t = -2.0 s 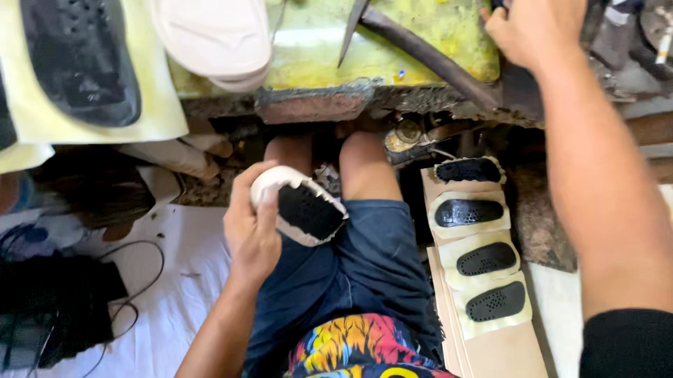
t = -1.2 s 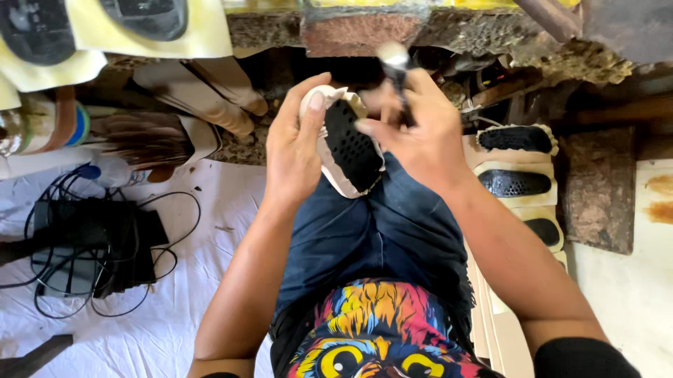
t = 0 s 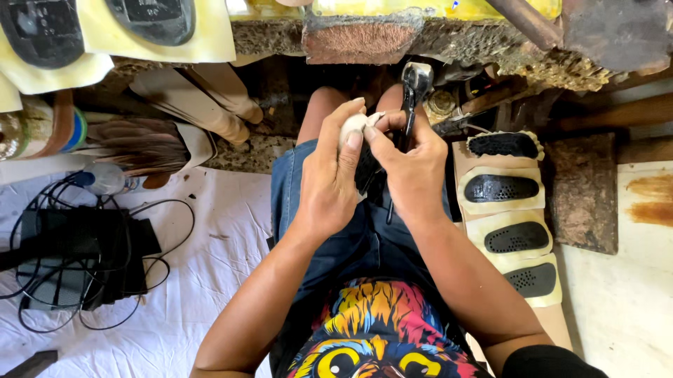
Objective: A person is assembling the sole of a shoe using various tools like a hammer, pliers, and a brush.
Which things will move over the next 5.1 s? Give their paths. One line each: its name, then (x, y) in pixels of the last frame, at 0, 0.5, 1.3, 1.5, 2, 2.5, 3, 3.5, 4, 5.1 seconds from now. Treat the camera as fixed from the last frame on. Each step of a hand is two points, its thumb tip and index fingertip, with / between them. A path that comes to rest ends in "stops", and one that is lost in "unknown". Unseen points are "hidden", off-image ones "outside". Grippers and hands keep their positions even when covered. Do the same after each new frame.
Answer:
cream-wrapped black insole: (364, 147) (349, 150) (339, 153) (343, 157) (349, 162) (314, 148) (331, 166) (331, 162) (325, 166) (332, 162)
black metal pincer pliers: (408, 121) (411, 191) (355, 155) (350, 170) (385, 170) (329, 149) (358, 186) (354, 180) (323, 178) (335, 189)
left hand: (352, 131)/(357, 96) (327, 121)/(338, 97) (335, 134)/(340, 104) (331, 134)/(339, 106) (351, 156)/(359, 118) (302, 128)/(309, 111) (322, 152)/(322, 123) (329, 166)/(332, 133) (305, 153)/(304, 135) (307, 173)/(303, 155)
right hand: (367, 128)/(375, 125) (399, 204)/(406, 197) (346, 168)/(360, 173) (351, 184)/(368, 185) (399, 180)/(414, 183) (324, 162)/(342, 174) (369, 197)/(379, 185) (342, 191)/(346, 191) (337, 192)/(355, 188) (346, 203)/(355, 195)

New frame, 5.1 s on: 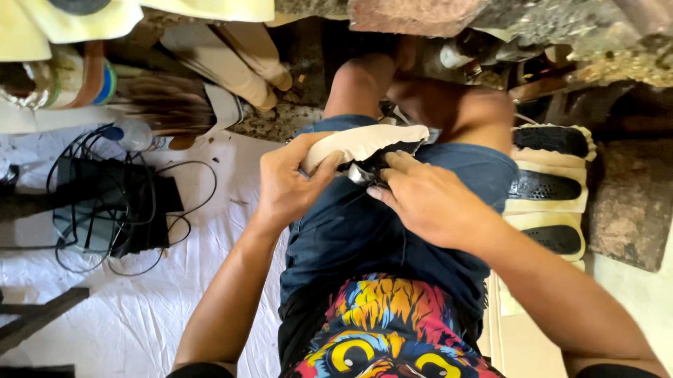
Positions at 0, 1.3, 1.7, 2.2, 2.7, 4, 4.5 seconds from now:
cream-wrapped black insole: (366, 147) (417, 152) (416, 154) (420, 158) (405, 155) (373, 141) (382, 131)
black metal pincer pliers: (366, 176) (397, 171) (396, 168) (397, 194) hidden hidden hidden
cobbler's hammer with wooden handle: (644, 15) (644, 15) (644, 15) (644, 15) (644, 15) (464, 125) (418, 144)
left hand: (338, 157)/(336, 137) (369, 161)/(364, 143) (361, 153)/(360, 142) (375, 167)/(369, 153) (368, 166)/(370, 147) (391, 139)/(372, 133) (396, 133)/(389, 139)
right hand: (376, 193)/(385, 184) (411, 188)/(424, 183) (401, 184)/(417, 180) (413, 206)/(431, 211) outside (414, 159)/(411, 136) (431, 155)/(429, 137)

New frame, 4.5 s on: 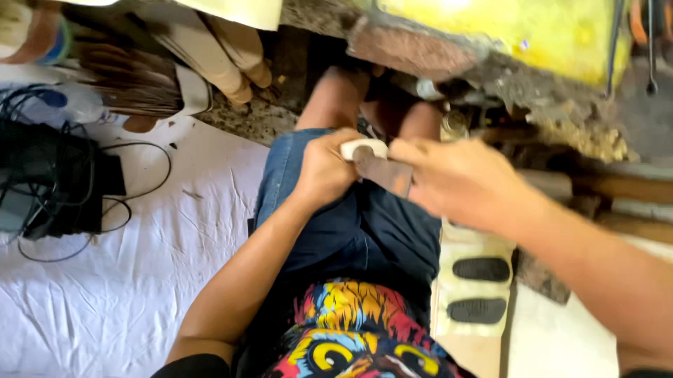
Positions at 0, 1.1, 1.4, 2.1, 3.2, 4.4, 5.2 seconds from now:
cream-wrapped black insole: (363, 152) (379, 216) (373, 215) (369, 218) (366, 219) (432, 164) (410, 170)
cobbler's hammer with wooden handle: (405, 178) (559, 275) (494, 204) (507, 195) (454, 181) (561, 222) (471, 190)
left hand: (377, 157)/(367, 160) (432, 186)/(408, 159) (421, 183)/(400, 158) (422, 186)/(401, 161) (420, 186)/(399, 160) (428, 188)/(447, 168) (412, 186)/(423, 173)
right hand: (408, 185)/(408, 167) outside/(647, 289) (463, 198)/(460, 186) (501, 179)/(493, 182) (436, 188)/(451, 196) (505, 217)/(514, 233) (482, 198)/(495, 217)

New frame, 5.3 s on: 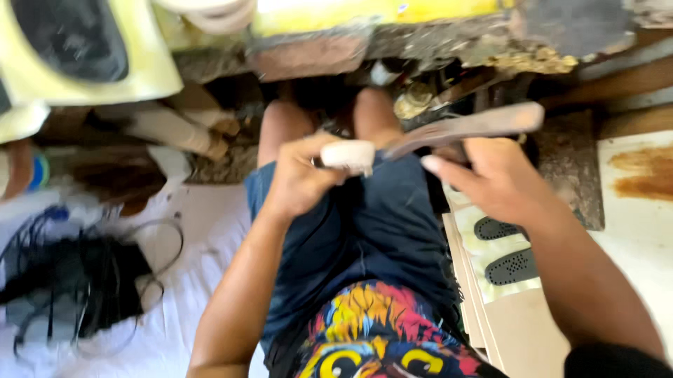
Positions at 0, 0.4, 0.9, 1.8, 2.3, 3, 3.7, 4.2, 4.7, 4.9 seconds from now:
cream-wrapped black insole: (348, 156) (330, 159) (322, 163) (349, 109) (374, 122) (377, 126) (377, 127) (373, 150) (382, 151) (385, 159)
cobbler's hammer with wooden handle: (457, 136) (454, 180) (403, 138) outside outside outside outside outside outside (522, 122)
yellow lighter: hidden hidden hidden hidden (406, 155) (405, 158) (398, 160) outside hidden hidden
left hand: (358, 175)/(356, 160) (323, 172)/(314, 150) (314, 175)/(306, 154) (365, 117)/(354, 90) (391, 129)/(384, 105) (393, 133)/(388, 108) (388, 137)/(388, 111) (391, 159)/(386, 128) (389, 153)/(380, 151) (390, 163)/(379, 157)
right hand: (430, 172)/(466, 178) (426, 160)/(414, 164) (365, 120)/(376, 107) outside (412, 143)/(399, 123) (413, 135)/(404, 131) (403, 142)/(395, 136) outside outside/(412, 28) (532, 104)/(505, 136)

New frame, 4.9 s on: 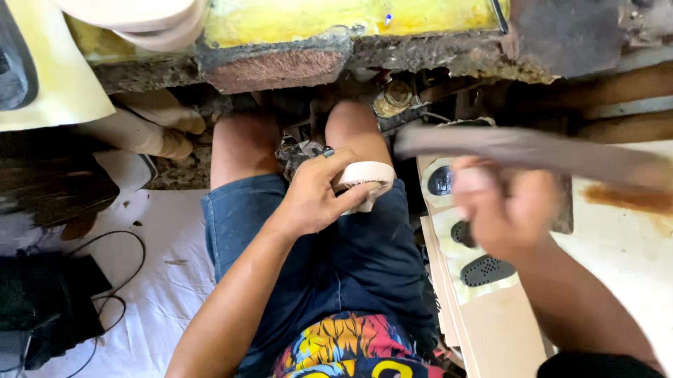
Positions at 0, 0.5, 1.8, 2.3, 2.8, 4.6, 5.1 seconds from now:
cream-wrapped black insole: (365, 183) (364, 183) (337, 186) (309, 191) (328, 191) (302, 157) (320, 157)
cobbler's hammer with wooden handle: (515, 158) (491, 190) (446, 199) (430, 68) outside outside outside
left hand: (370, 188)/(359, 180) (375, 195)/(362, 178) (340, 188)/(335, 175) (293, 180)/(291, 160) (246, 179)/(248, 147) (248, 181)/(246, 169) (264, 172)/(262, 165)
right hand: (534, 152)/(498, 175) (438, 189)/(454, 196) (397, 196)/(403, 212) (391, 63)/(410, 115) (364, 12)/outside outside outside

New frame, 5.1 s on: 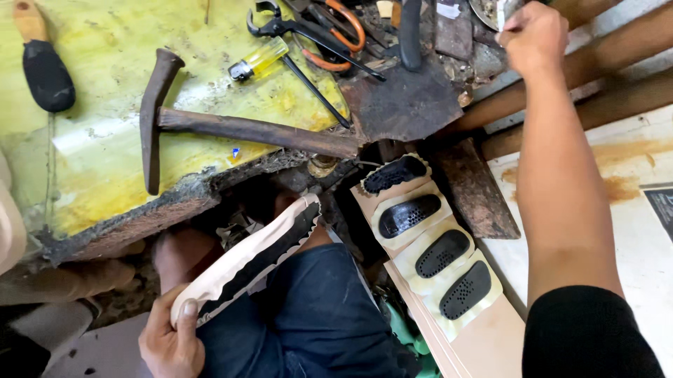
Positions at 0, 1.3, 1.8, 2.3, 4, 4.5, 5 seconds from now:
cream-wrapped black insole: (248, 260) (241, 272) (243, 269) (242, 270) (221, 275) (224, 277) (230, 283)
cigarette: (502, 15) hidden hidden hidden (485, 51) stops
left hand: (189, 301)/(189, 290) (185, 319)/(186, 301) (182, 317)/(184, 301) (183, 317)/(185, 300) (158, 315)/(165, 288) (171, 319)/(156, 288) (191, 318)/(187, 296)

